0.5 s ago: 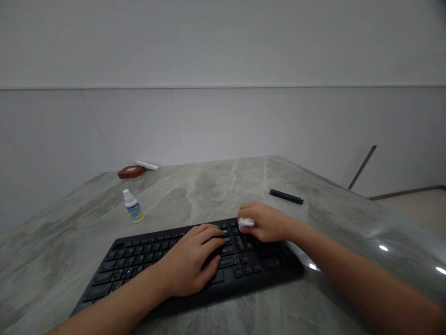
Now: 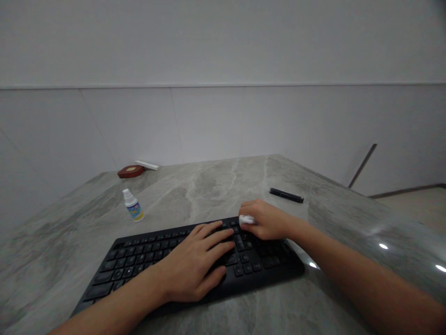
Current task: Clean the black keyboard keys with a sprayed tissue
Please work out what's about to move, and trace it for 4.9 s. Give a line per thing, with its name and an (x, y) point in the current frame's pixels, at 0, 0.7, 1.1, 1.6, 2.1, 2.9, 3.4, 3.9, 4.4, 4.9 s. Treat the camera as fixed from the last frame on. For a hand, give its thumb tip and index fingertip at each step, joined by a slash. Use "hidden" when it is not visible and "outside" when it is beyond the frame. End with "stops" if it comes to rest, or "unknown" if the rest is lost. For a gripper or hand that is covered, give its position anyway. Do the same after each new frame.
left hand: (221, 269)/(239, 249) (223, 286)/(249, 266) (223, 286)/(243, 254) (224, 287)/(243, 256) (224, 287)/(242, 256) (224, 284)/(242, 268) (224, 285)/(241, 264) (224, 284)/(243, 259) (224, 286)/(241, 260) (224, 286)/(242, 254)

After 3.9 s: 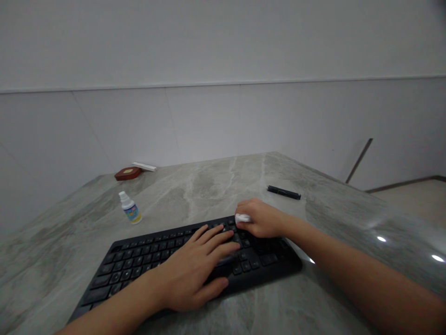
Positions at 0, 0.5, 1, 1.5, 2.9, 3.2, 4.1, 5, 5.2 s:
white crumpled tissue: (242, 219) (243, 216) (244, 218) (245, 219) (249, 214) (245, 215) (251, 214) stops
right hand: (239, 226)/(242, 228) (239, 224)/(243, 226) (240, 226)/(244, 227) (242, 227)/(248, 228) (247, 221)/(249, 223) (243, 222)/(247, 225) (251, 221)/(252, 223) stops

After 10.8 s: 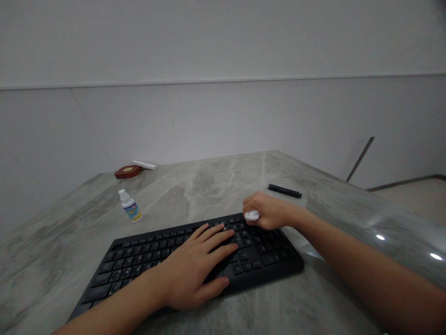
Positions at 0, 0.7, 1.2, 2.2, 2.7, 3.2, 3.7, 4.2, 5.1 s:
right hand: (251, 222)/(257, 226) (251, 226)/(256, 226) (249, 224)/(247, 220) (254, 219)/(261, 219) (251, 218)/(250, 215) (248, 214)/(248, 213) (251, 219)/(251, 216) (254, 215)/(254, 213) (249, 217)/(249, 216)

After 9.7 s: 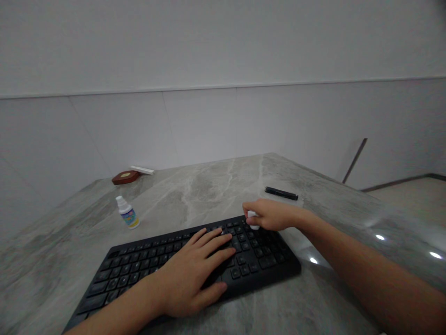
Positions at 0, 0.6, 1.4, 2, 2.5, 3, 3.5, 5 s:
white crumpled tissue: (253, 219) (251, 217) (252, 220) (252, 220) (253, 215) (252, 219) (259, 205) (260, 216)
right hand: (249, 221)/(247, 220) (248, 219)/(246, 218) (248, 223)/(246, 221) (248, 223)/(246, 222) (250, 218)/(248, 217) (248, 220)/(246, 220) (255, 208)/(255, 210) (256, 219)/(256, 217)

